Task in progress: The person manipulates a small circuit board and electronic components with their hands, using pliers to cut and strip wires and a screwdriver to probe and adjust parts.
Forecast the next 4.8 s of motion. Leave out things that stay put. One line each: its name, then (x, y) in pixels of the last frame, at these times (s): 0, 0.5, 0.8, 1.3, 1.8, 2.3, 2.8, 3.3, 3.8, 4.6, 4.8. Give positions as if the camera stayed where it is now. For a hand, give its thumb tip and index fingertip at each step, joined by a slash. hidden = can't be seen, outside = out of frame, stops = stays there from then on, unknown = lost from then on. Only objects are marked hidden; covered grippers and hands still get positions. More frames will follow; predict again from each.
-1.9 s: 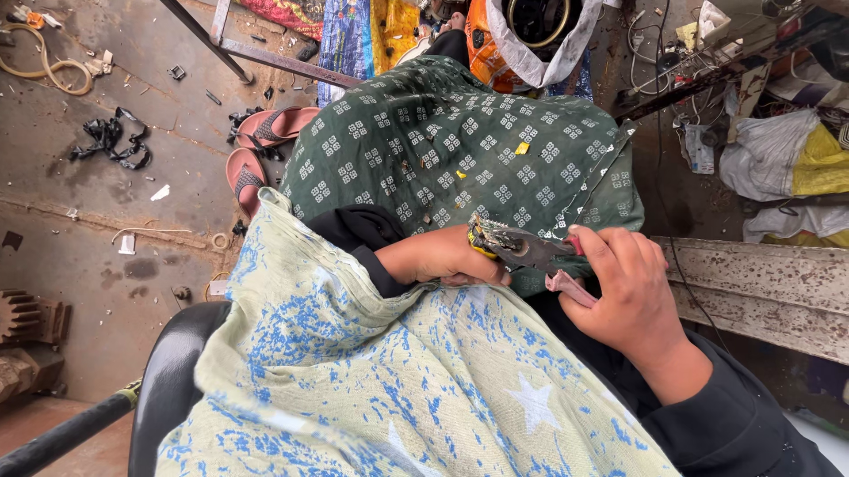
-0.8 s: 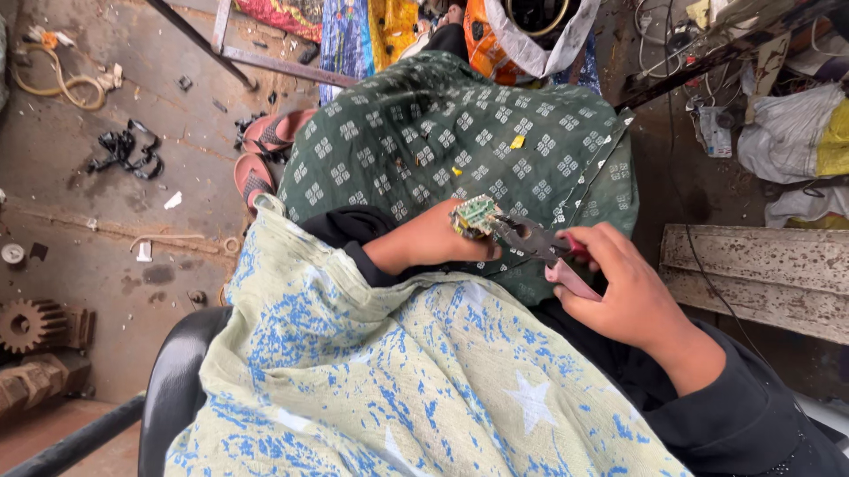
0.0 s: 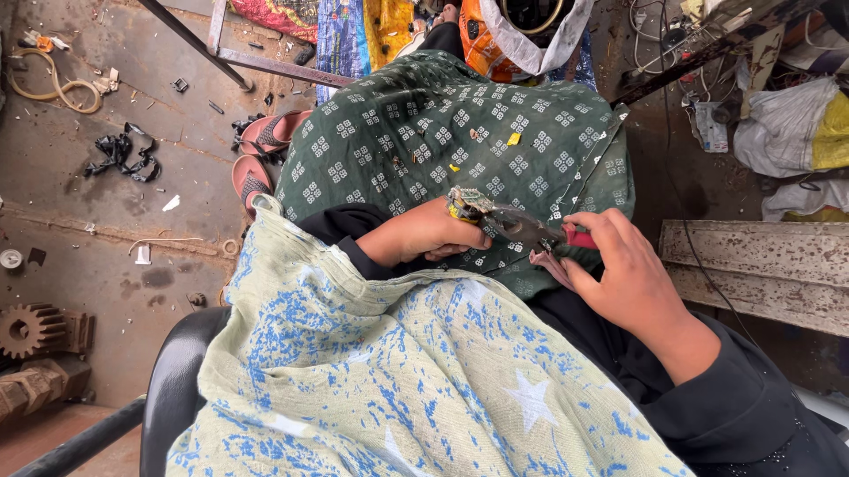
small green circuit board with yellow components: (466, 205) (467, 204) (478, 215) (493, 208) (494, 216) (494, 219) (490, 210) (472, 192) (463, 175) outside (468, 70)
pliers with pink and red handles: (547, 240) (548, 241) (558, 243) (585, 223) (580, 239) (579, 244) (558, 255) (566, 250) (559, 252) (556, 239) (581, 225)
left hand: (487, 244)/(497, 238) (485, 236)/(473, 239) (483, 246)/(483, 231) (514, 240)/(517, 231) (506, 248)/(494, 244) (506, 253)/(495, 248) (505, 251)/(507, 239) (513, 227)/(536, 192) (498, 201)/(510, 185) outside (497, 103)/(501, 88)
right hand: (565, 265)/(571, 220) (540, 288)/(566, 217) (549, 274)/(586, 208) (590, 234)/(602, 178) (583, 248)/(594, 214) (582, 261)/(595, 236) (563, 287)/(560, 260) (556, 283)/(553, 240) (554, 261)/(548, 230) (544, 269)/(547, 227) (566, 263)/(581, 213)

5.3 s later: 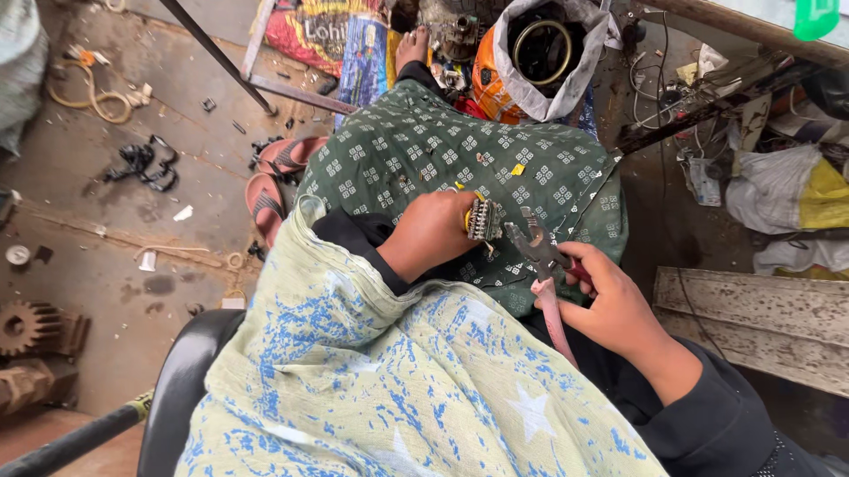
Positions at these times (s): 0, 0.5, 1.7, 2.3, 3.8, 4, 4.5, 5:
small green circuit board with yellow components: (482, 219) (492, 208) (491, 215) (474, 190) (462, 172) stops
long screwdriver with yellow shaft and green handle: (816, 16) (816, 16) (816, 16) (816, 16) outside outside (834, 20) (805, 37)
left hand: (486, 232)/(476, 215) (473, 211)/(478, 188) (480, 232)/(479, 207) (485, 214)/(468, 188) (483, 185)/(479, 178) (482, 180)/(475, 175) (483, 186)/(476, 178) (485, 189)/(477, 180)
right hand: (539, 303)/(558, 250) (539, 302)/(556, 250) (564, 284)/(561, 248) (563, 282)/(566, 246) outside outside (761, 125)/(785, 89) (764, 122)/(755, 84)

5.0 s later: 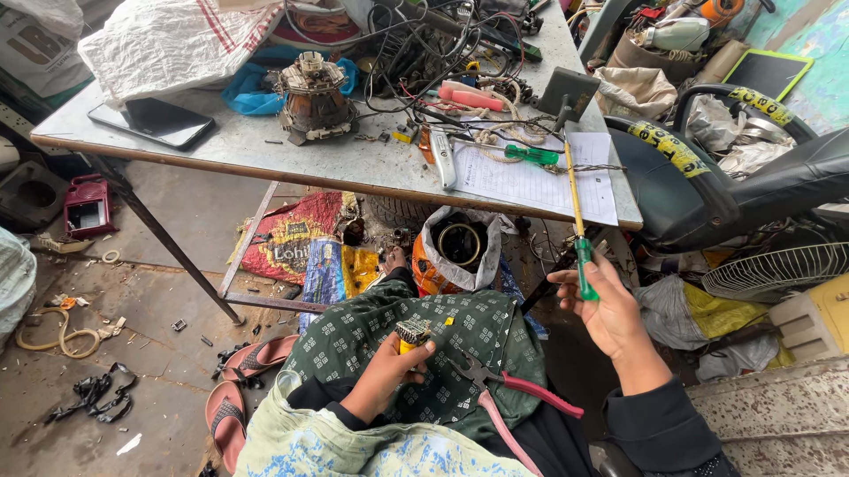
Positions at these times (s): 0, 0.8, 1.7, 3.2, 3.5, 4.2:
small green circuit board with yellow components: (413, 334) (404, 327) (376, 337) (406, 345) (404, 337) (302, 327)
long screwdriver with yellow shaft and green handle: (578, 223) (570, 211) (423, 347) (460, 353) (441, 358) (418, 333)
left hand: (432, 346)/(426, 340) (423, 335)/(417, 330) (403, 342)/(404, 328) (425, 363)/(440, 359) (419, 349)/(434, 347) (336, 316)/(333, 298)
right hand: (591, 266)/(579, 245) (553, 282)/(578, 247) (450, 367)/(439, 378) (523, 331)/(501, 321) (508, 359)/(489, 341) (496, 366)/(481, 346)

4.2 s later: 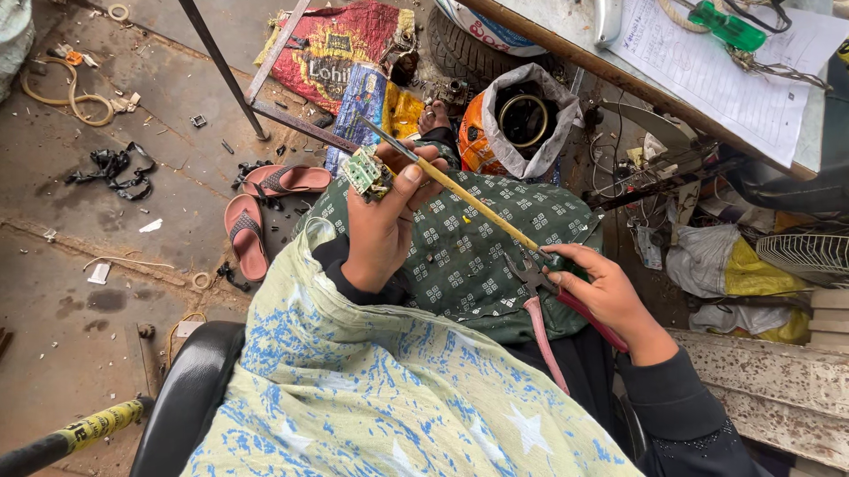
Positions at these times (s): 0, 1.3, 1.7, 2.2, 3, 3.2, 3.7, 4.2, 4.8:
small green circuit board with yellow components: (365, 172) (378, 171) (391, 178) (443, 195) (463, 202) (461, 206) (469, 217) (473, 239) (475, 246)
long screwdriver with yellow shaft and green handle: (497, 220) (496, 237) (490, 233) (561, 272) (587, 268) (583, 275) (557, 288) (549, 287) (555, 289)
left hand: (411, 172)/(409, 147) (415, 174)/(417, 158) (428, 179)/(429, 165) (473, 213)/(473, 208) (484, 223)/(481, 215) (489, 229)/(486, 222) (492, 238)/(482, 216) (490, 250)/(482, 225) (501, 280)/(491, 260)
right hand: (555, 277)/(544, 251) (568, 299)/(546, 275) (556, 299)/(537, 273) (563, 297)/(553, 263) (604, 289)/(594, 258) (598, 295)/(587, 262) (563, 310)/(555, 274) (550, 301)/(545, 274) (562, 302)/(563, 292)

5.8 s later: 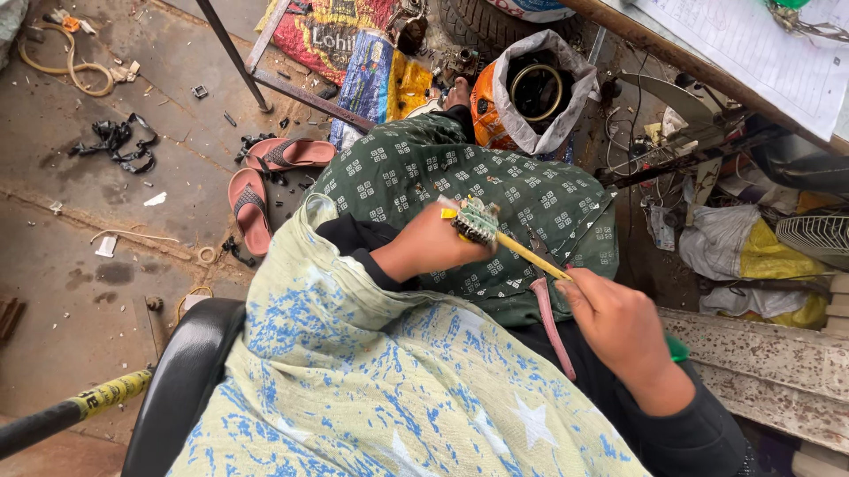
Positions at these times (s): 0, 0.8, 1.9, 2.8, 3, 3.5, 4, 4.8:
small green circuit board with yellow components: (474, 223) (483, 224) outside (381, 112) (377, 134) (368, 131) (359, 133) (440, 36)
long screwdriver with yellow shaft and green handle: (560, 274) (577, 275) (623, 84) (501, 217) (491, 232) (478, 243) (476, 239) (508, 204)
left hand: (494, 248)/(494, 232) (504, 262)/(483, 262) (439, 149)/(472, 183) (368, 148)/(361, 65) (381, 136)/(385, 99) (376, 135)/(370, 107) (325, 131)/(367, 95) (499, 210)/(520, 188)
right hand: (562, 285)/(568, 271) (570, 292)/(578, 268) (616, 149)/(634, 99) (525, 258)/(516, 225) (504, 272)/(501, 236) (520, 301)/(498, 264) (526, 281)/(493, 265) (528, 283)/(507, 238)

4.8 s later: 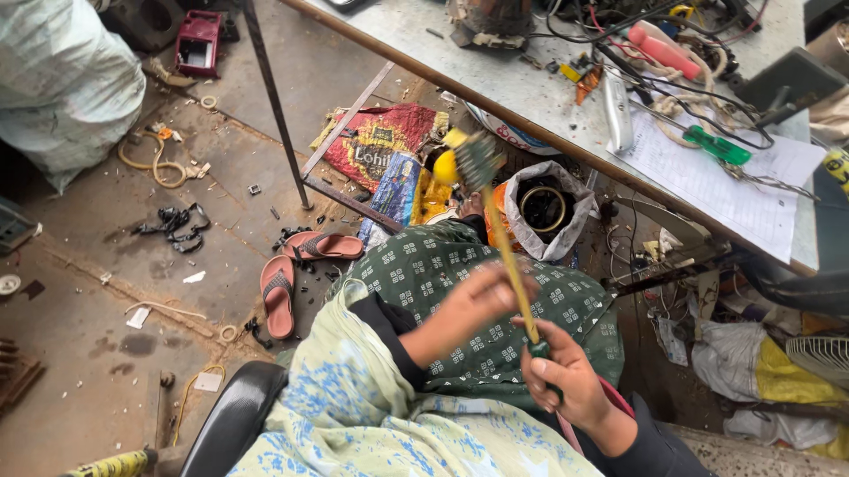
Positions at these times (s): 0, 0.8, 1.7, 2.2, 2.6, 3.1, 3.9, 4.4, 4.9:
small green circuit board with yellow components: (470, 159) (578, 149) (587, 148) (579, 149) (586, 142) (585, 129) (578, 120) (584, 114) (584, 124)
pliers with pink and red handles: (577, 417) (577, 417) (566, 359) (671, 307) (785, 193) (832, 100) (777, 90) hidden hidden
long screwdriver with yellow shaft and green handle: (520, 291) (557, 275) (538, 248) (529, 237) (528, 242) (528, 223) stops
left hand: (513, 293)/(531, 277) (562, 324)/(571, 308) (525, 290)/(544, 275) (502, 273)/(530, 264) (506, 275)/(532, 267) (498, 265)/(527, 256) (496, 252)/(525, 243) (503, 249)/(532, 238) (501, 252)/(530, 247)
right hand: (537, 364)/(519, 322) (556, 367)/(551, 311) (564, 416)/(584, 348) (643, 352)/(642, 312) (711, 219)/(733, 188) (760, 143)/(805, 97) (739, 117)/(746, 96) (691, 171)/(696, 134) (687, 164)/(706, 126)

